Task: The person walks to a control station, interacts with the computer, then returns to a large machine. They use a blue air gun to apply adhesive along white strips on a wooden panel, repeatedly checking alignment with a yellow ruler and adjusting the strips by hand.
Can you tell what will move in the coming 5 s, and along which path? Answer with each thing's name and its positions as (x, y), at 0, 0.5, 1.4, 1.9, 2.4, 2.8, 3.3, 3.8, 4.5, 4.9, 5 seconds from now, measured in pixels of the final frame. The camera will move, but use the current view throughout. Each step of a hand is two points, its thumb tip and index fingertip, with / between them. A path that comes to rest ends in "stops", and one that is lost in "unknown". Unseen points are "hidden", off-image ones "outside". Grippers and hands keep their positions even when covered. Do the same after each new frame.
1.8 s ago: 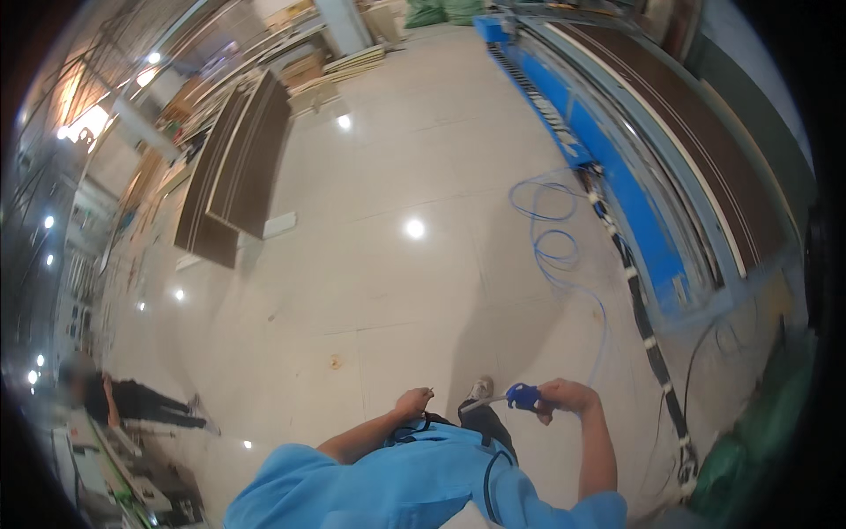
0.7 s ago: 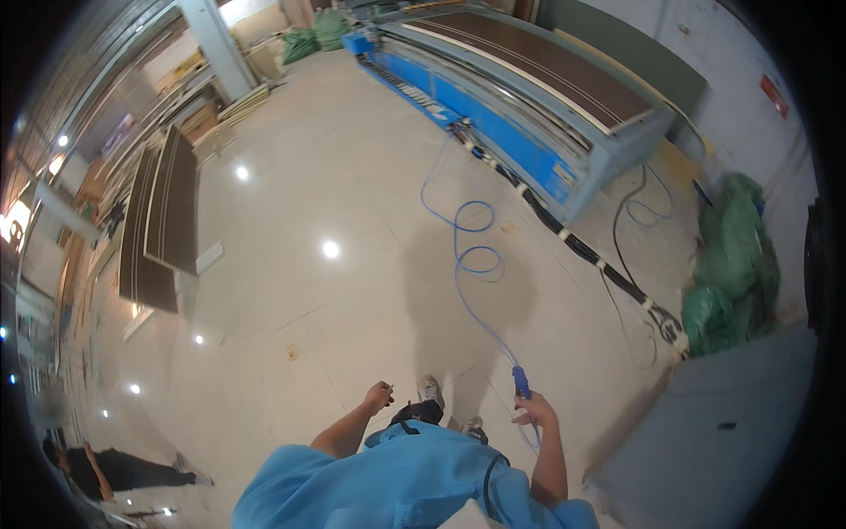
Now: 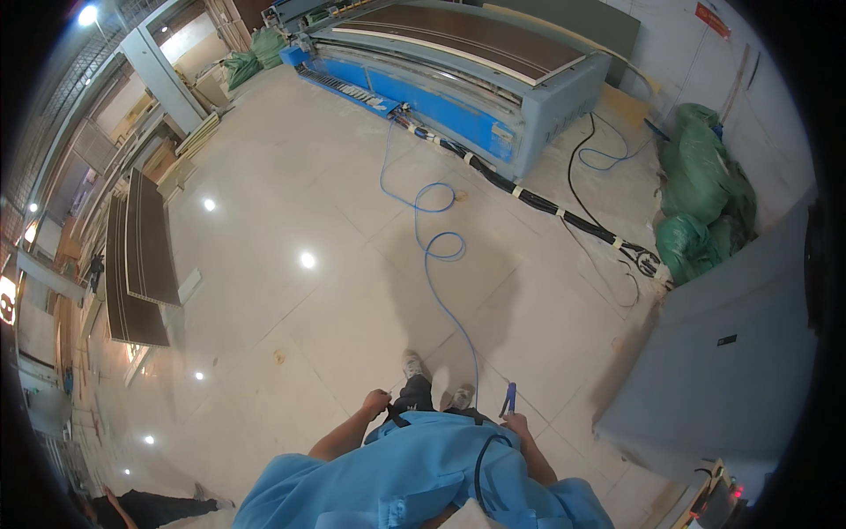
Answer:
blue air gun with hose: (510, 397) (505, 379) (497, 388) (489, 387) (514, 410) (536, 434) (540, 415) (550, 374) (539, 357) stops
left hand: (389, 398)/(389, 401) (408, 383)/(409, 388) (398, 398)/(400, 401) (398, 404)/(398, 407) (383, 428)/(385, 430) (367, 449)/(369, 450) (410, 438)/(411, 441) (445, 460)/(444, 463) (424, 485)/(421, 484) (491, 475)/(496, 470) (526, 485)/(532, 477)
right hand: (502, 415)/(503, 420) (506, 397)/(503, 403) (500, 408)/(499, 414) (496, 415)/(495, 421) (525, 444)/(522, 441) (544, 455)/(541, 452) (559, 427)/(557, 427) (566, 401)/(563, 403) (547, 502)/(546, 496) outside outside

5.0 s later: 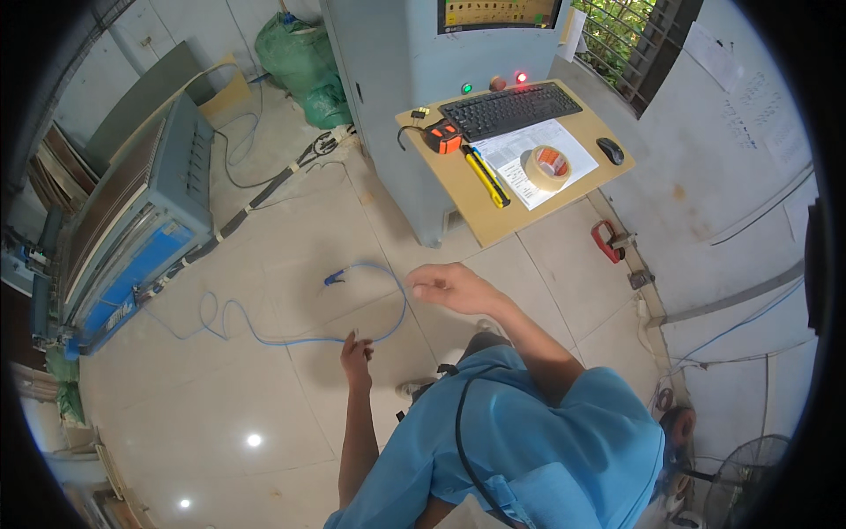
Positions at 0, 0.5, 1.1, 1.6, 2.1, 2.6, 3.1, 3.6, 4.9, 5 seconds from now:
left hand: (361, 341)/(361, 332) (404, 45)/(398, 42) outside (434, 214)/(412, 212) (451, 209)/(434, 201) stops
right hand: (419, 288)/(412, 279) (614, 148)/(604, 148) (651, 167)/(645, 164) (596, 161)/(606, 138) (588, 149)/(594, 133) stops

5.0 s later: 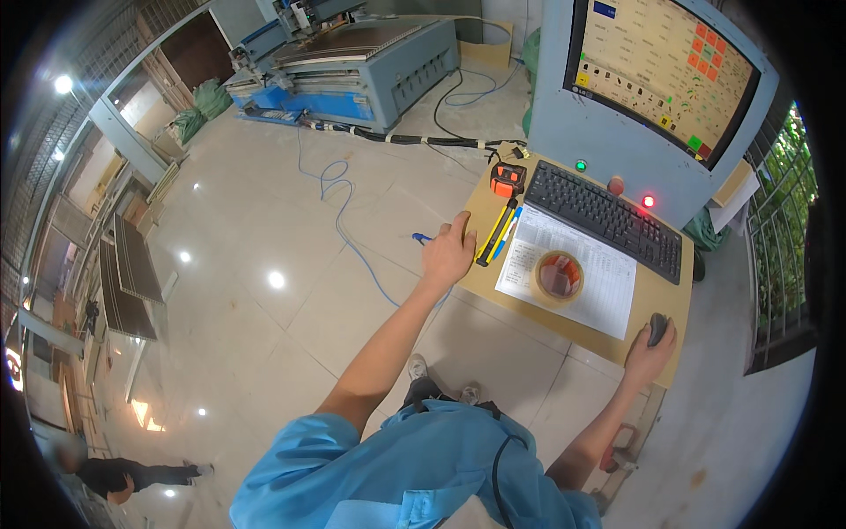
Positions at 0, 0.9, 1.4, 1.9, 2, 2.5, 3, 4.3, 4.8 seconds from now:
blue and white pen: (506, 234) (506, 234) (506, 234) (506, 234) (506, 234) (506, 234) (506, 234) (502, 243) (546, 186)
left hand: (472, 234)/(463, 215) (466, 231)/(457, 210) (536, 479)/(540, 474) (519, 523)/(529, 512) (518, 522)/(527, 512) (533, 506)/(531, 492) (539, 511)/(533, 497) (615, 394)/(618, 383) (620, 425)/(627, 406)
right hand: (651, 327)/(672, 319) (658, 324)/(678, 324) (682, 324)/(684, 323) (679, 321)/(680, 321) (679, 322)/(678, 323) (678, 323)/(677, 321) (678, 327)/(675, 322) (516, 233)/(502, 230) (555, 200)/(541, 181)

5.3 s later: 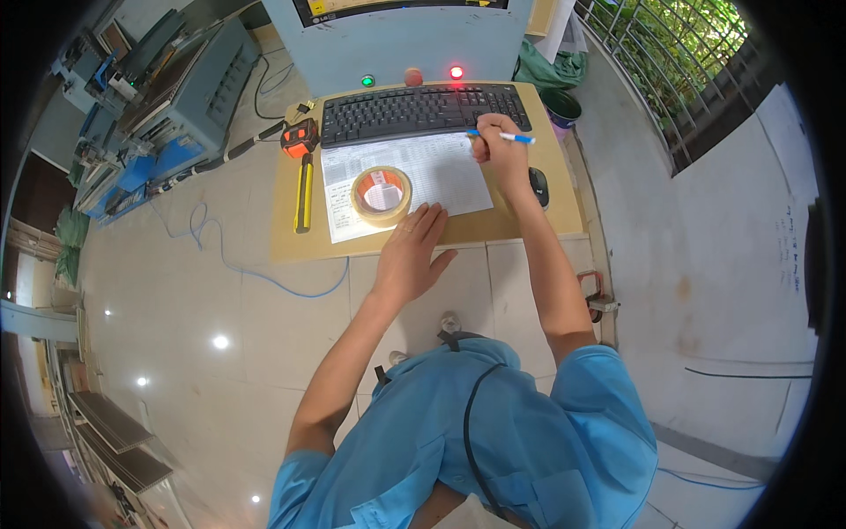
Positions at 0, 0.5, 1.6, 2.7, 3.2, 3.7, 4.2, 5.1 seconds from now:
blue and white pen: (505, 136) (501, 141) (447, 150) (335, 153) (330, 136) outside outside hidden
left hand: (450, 251)/(444, 213) (444, 257)/(439, 221) (444, 258)/(440, 219) (290, 318)/(292, 309) (306, 321)/(309, 315) (295, 342)/(301, 345) (347, 336)/(352, 339) (356, 355)/(356, 356)
right hand: (480, 125)/(476, 126) (467, 143)/(469, 146) (438, 140)/(433, 131) (328, 177)/(331, 169) (344, 143)/(347, 131) outside outside outside

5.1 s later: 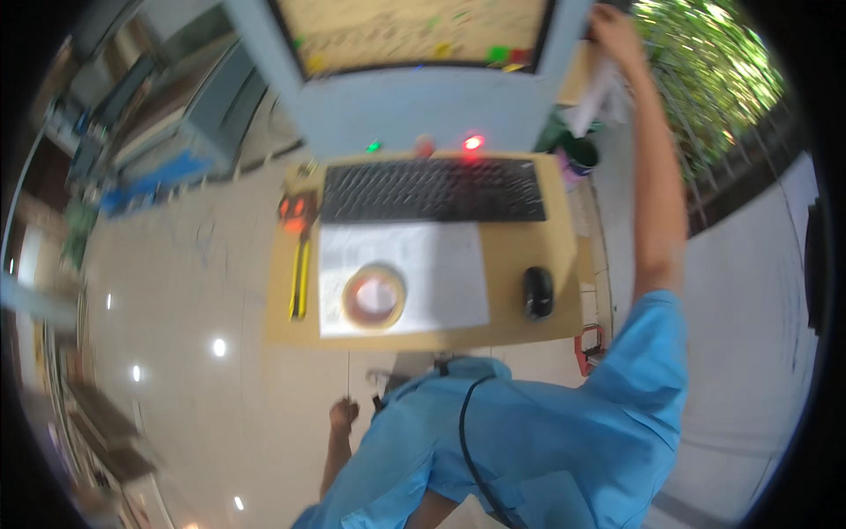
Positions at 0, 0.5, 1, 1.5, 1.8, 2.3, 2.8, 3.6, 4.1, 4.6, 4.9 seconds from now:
yellow utility knife: (299, 276) (299, 276) (293, 276) (401, 185) (491, 168) (595, 133) (601, 22) hidden hidden hidden hidden
left hand: (350, 403)/(350, 402) (270, 344)/(262, 338) (308, 305)/(289, 296) (432, 289)/(399, 208) (474, 272)/(452, 190) (420, 271)/(389, 220) (368, 283)/(352, 249) (326, 314)/(317, 294) (313, 319)/(307, 306) (312, 254)/(290, 230) (317, 224)/(301, 190)
right hand: (597, 12)/(598, 12) (490, 56)/(484, 36) (346, 283)/(342, 266) (418, 235)/(408, 237) (512, 215)/(493, 203) (609, 164)/(594, 142) (618, 19)/(618, 24) outside unknown

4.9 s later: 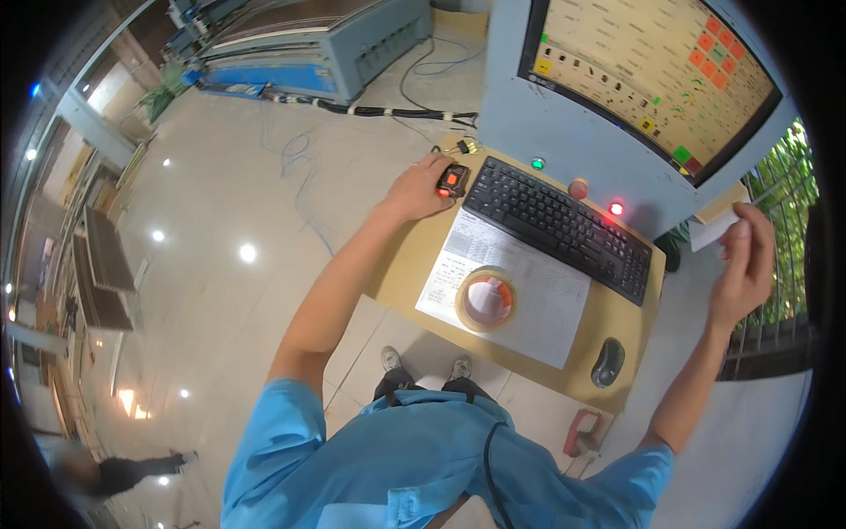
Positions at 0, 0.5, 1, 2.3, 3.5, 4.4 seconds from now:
orange and black tape measure: (452, 181) (441, 193) (441, 192) (469, 202) hidden hidden
left hand: (450, 202)/(449, 162) (445, 216)/(430, 177) (437, 212)/(433, 175) (301, 269)/(301, 276) (371, 147)/(371, 153) (346, 154)/(348, 160)
right hand: (745, 223)/(740, 203) (549, 314)/(548, 302) (415, 310)/(415, 298) outside outside outside

